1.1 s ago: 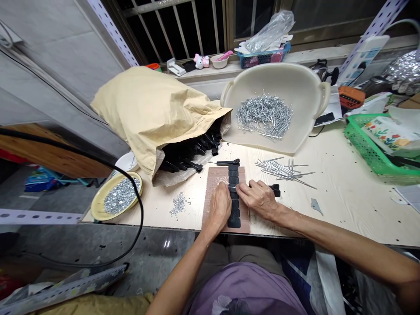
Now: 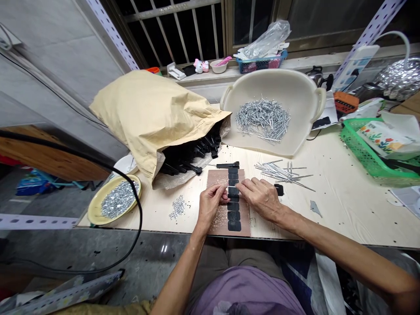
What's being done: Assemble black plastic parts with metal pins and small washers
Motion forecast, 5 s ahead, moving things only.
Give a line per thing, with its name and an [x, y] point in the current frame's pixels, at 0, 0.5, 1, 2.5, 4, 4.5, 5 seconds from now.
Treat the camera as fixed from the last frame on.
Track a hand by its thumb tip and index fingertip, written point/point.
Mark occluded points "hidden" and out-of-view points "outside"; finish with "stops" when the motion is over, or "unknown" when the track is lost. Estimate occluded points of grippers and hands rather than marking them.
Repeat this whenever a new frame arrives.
black plastic part with metal pin: [265, 189] [263, 191] [269, 180] [262, 172] [275, 201] stops
black plastic part with metal pin: [228, 165] [228, 165] [228, 165] [228, 165] [231, 167] [218, 196] [228, 196]
left hand: [225, 187]/[228, 186] [225, 186]/[227, 187] [219, 185]/[225, 187] [217, 188]/[220, 183] [181, 198]/[184, 201] [189, 188]/[191, 190] [199, 190]/[200, 190]
right hand: [242, 190]/[240, 189] [239, 188]/[239, 189] [248, 178]/[248, 178] [242, 178]/[243, 184] [221, 165]/[217, 161] [206, 195]/[198, 191] [215, 195]/[209, 192]

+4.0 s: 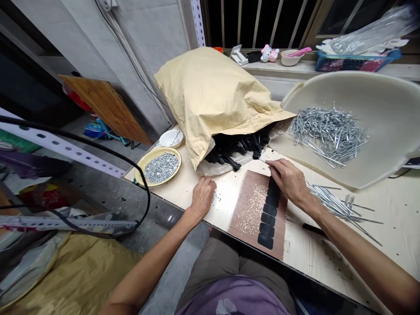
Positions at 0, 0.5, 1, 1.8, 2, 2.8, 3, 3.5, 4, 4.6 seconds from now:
black plastic part with metal pin: [282, 175] [265, 202] [278, 207] [290, 212] [285, 209] [305, 211] [303, 216] [293, 211] [316, 200] [319, 195]
left hand: [214, 187]/[216, 190] [235, 182]/[234, 184] [247, 189]/[244, 188] [254, 192]/[252, 189] [257, 193]/[254, 190] [266, 193]/[261, 194] stops
right hand: [271, 169]/[266, 163] [250, 196]/[241, 188] [261, 199]/[253, 193] [266, 198]/[264, 201] [266, 196]/[264, 209] [273, 200]/[272, 201] [272, 200]/[272, 201] [273, 200]/[274, 211] [287, 187]/[287, 190] [292, 181]/[288, 183]

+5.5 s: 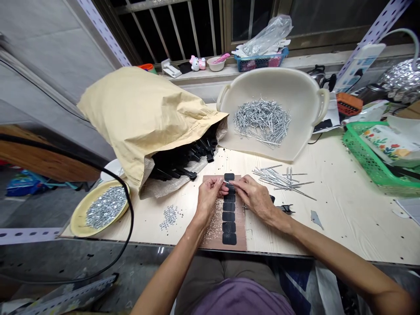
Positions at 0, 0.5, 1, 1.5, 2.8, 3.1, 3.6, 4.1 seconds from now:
black plastic part with metal pin: [259, 194] [265, 198] [265, 199] [260, 199] [248, 194] [251, 197] [249, 195] [257, 199]
left hand: [224, 179]/[224, 182] [229, 185]/[227, 184] [228, 187]/[227, 187] [227, 187]/[226, 187] stops
right hand: [237, 188]/[229, 182] [240, 190]/[239, 190] [239, 192]/[240, 193] [236, 193]/[237, 194] [236, 193]/[236, 194] stops

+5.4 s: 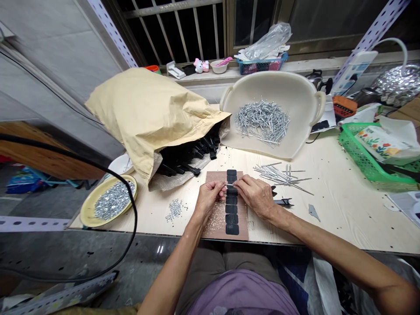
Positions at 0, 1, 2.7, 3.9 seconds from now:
black plastic part with metal pin: [260, 189] [250, 189] [259, 190] hidden
left hand: [225, 181]/[227, 184] [231, 183]/[231, 188] [211, 179]/[214, 174] [212, 181]/[218, 177]
right hand: [237, 186]/[236, 186] [237, 187]/[239, 193] [234, 198]/[237, 201] [288, 209]/[286, 210]

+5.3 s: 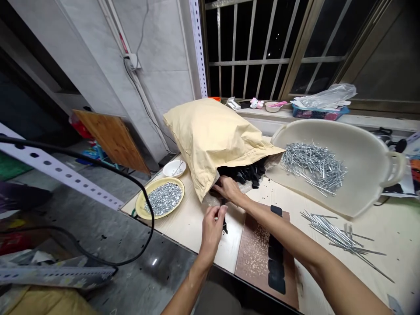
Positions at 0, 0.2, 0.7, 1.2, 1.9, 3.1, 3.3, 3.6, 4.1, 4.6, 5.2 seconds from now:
bunch of black plastic parts: [224, 222] [224, 220] [235, 215] [228, 214] [214, 219] [252, 204] [261, 211] [282, 216] [303, 225] [314, 231] [299, 220]
long metal pin: hidden hidden hidden hidden hidden hidden hidden hidden [373, 215] [352, 228] hidden
left hand: [226, 207]/[227, 209] [228, 213]/[226, 209] [237, 218]/[236, 207] [242, 216]/[242, 209] [227, 217]/[224, 211] [267, 211]/[261, 204] [277, 221]/[269, 209] [301, 233]/[294, 222] [320, 242]/[313, 228] [331, 254]/[325, 237] [321, 238]/[316, 225]
right hand: [216, 182]/[219, 184] [217, 184]/[217, 183] [248, 190]/[249, 189] [239, 234]/[232, 214] [231, 200]/[231, 199] [263, 228]/[258, 208] [308, 226]/[302, 224] [327, 225]/[325, 226] [384, 221]/[371, 212] [367, 227]/[358, 222] [347, 235]/[348, 242]

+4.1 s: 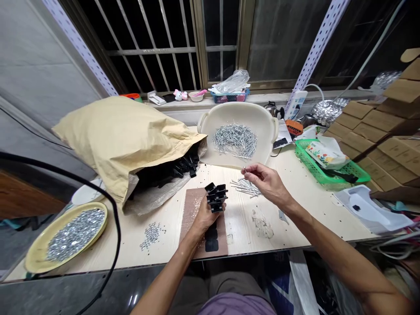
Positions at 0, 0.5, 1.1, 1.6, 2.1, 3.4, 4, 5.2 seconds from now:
bunch of black plastic parts: [216, 197] [222, 199] [207, 196] [217, 194] [227, 193] [230, 186] [223, 188] [212, 179]
long metal pin: [244, 171] [231, 187] hidden hidden hidden hidden hidden hidden
left hand: [227, 205]/[224, 196] [233, 210]/[229, 200] [223, 202]/[220, 194] [223, 203]/[222, 193] [231, 203]/[231, 192] [241, 202]/[238, 195] [231, 199]/[228, 186] [225, 193]/[222, 179]
right hand: [247, 173]/[245, 169] [236, 182]/[236, 180] [254, 189]/[256, 193] [254, 176]/[251, 176] [241, 183]/[237, 175] [250, 174]/[250, 168] [246, 191]/[248, 194] [239, 169]/[238, 169]

